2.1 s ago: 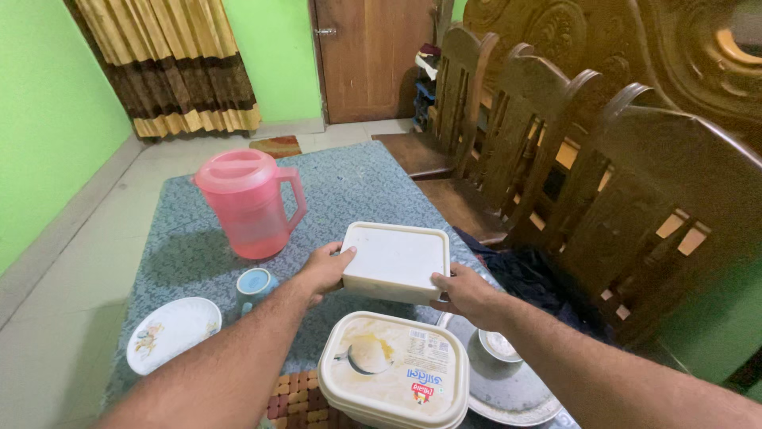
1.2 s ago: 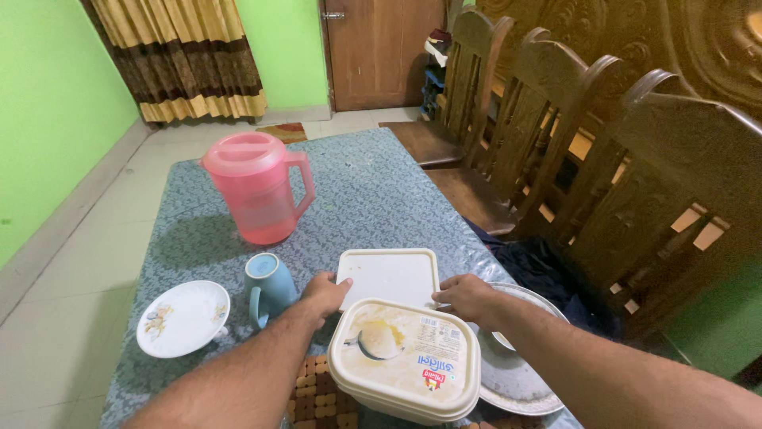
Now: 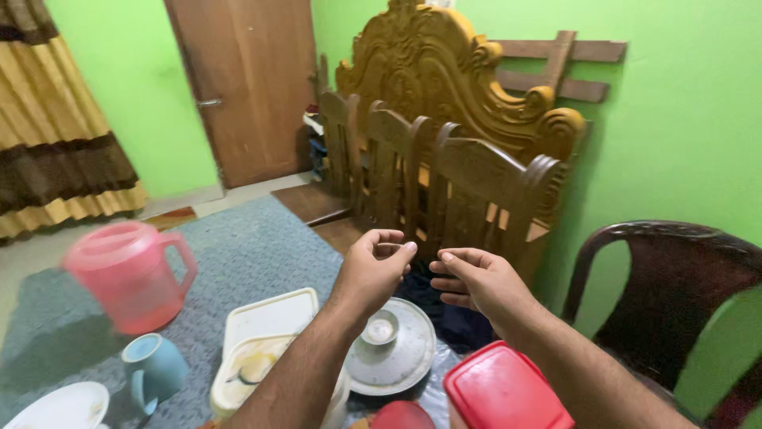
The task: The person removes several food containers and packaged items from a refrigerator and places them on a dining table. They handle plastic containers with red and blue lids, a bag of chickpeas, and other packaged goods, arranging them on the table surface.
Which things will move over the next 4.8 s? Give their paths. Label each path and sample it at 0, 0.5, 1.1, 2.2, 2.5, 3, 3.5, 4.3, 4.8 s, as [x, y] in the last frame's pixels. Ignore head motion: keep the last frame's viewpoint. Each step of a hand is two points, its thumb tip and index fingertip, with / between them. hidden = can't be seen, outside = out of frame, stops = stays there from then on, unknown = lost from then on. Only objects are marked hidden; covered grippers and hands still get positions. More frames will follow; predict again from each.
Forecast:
left hand: [412, 245]/[402, 238] [700, 275]/[686, 281] outside unknown
right hand: [449, 255]/[440, 256] [760, 291]/[712, 293] outside unknown

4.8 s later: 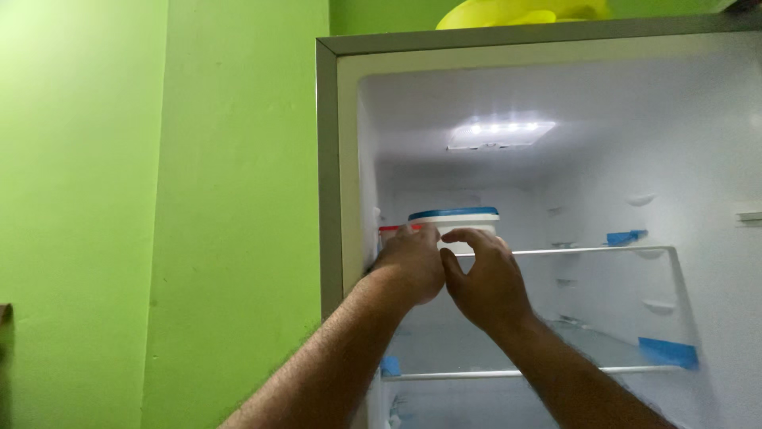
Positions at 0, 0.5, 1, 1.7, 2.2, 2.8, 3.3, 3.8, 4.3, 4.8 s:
small square container with red lid: [389, 234] hidden hidden [446, 226] [475, 255] [499, 345] [530, 423] outside outside outside
left hand: [434, 259]/[427, 235] [436, 239]/[421, 225] [416, 215]/[401, 222] [432, 218]/[431, 213] [453, 268]/[453, 256] [476, 364]/[480, 358] outside/[499, 396] outside outside outside
right hand: [443, 253]/[448, 237] [450, 241]/[458, 234] [477, 242]/[483, 232] [495, 226]/[488, 246] [516, 240]/[506, 263] [537, 333]/[537, 349] [571, 413]/outside outside outside outside

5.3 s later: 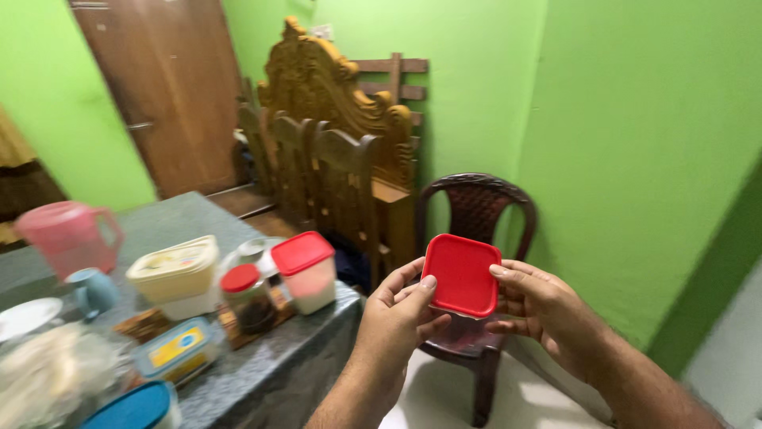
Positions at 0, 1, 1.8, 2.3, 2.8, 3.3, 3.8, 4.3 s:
small square container with red lid: [461, 276] [255, 289] [231, 381] [238, 392] [224, 387] [224, 387] [224, 387] hidden
left hand: [428, 278]/[430, 262] [243, 308]/[245, 305] [231, 409]/[226, 410] [245, 416]/[240, 424] [256, 394]/[261, 408] [299, 333]/[304, 347] [401, 321]/[407, 334] [571, 344]/[575, 362]
right hand: [496, 265]/[478, 271] [278, 272]/[277, 287] [249, 367]/[249, 375] [255, 376]/[261, 387] [267, 358]/[273, 369] [307, 329]/[307, 342] [415, 321]/[410, 339] [592, 353]/[575, 368]

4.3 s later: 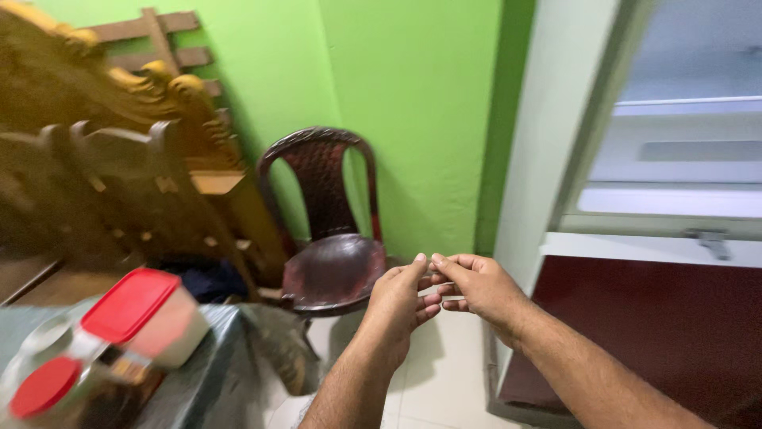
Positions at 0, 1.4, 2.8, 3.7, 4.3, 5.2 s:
left hand: [420, 258]/[430, 271] [733, 45]/[710, 66] outside outside outside outside
right hand: [437, 258]/[430, 276] [734, 47]/[706, 72] outside outside outside outside

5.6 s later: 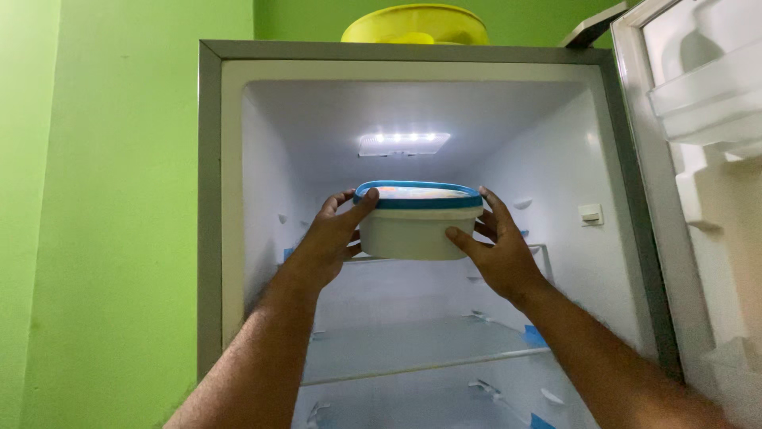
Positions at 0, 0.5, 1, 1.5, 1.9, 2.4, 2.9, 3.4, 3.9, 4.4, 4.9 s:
white oval tub with blue printed lid: [418, 222] [413, 248] [400, 371] outside outside hidden hidden hidden hidden hidden hidden
left hand: [373, 196]/[354, 197] [358, 217]/[357, 221] [348, 329]/[354, 314] outside outside outside unknown
right hand: [451, 231]/[483, 191] [466, 249]/[502, 207] [475, 370]/[512, 302] outside outside outside unknown

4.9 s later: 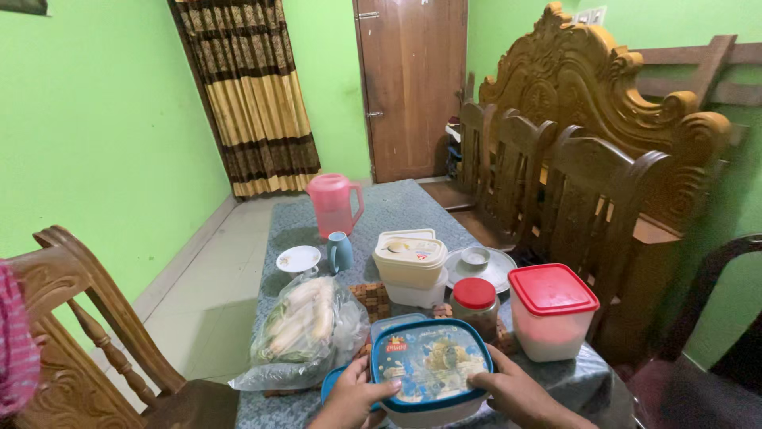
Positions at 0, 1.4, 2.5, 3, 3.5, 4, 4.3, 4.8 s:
white oval tub with blue printed lid: [431, 372] [427, 256] [410, 247] [410, 247] [410, 247] hidden hidden hidden
left hand: [396, 383]/[387, 357] [408, 251]/[411, 248] [447, 246]/[438, 240] [561, 266]/[559, 259] outside outside unknown
right hand: [473, 377]/[470, 352] [471, 260]/[475, 260] [491, 259]/[507, 260] [618, 291]/[625, 288] outside outside unknown

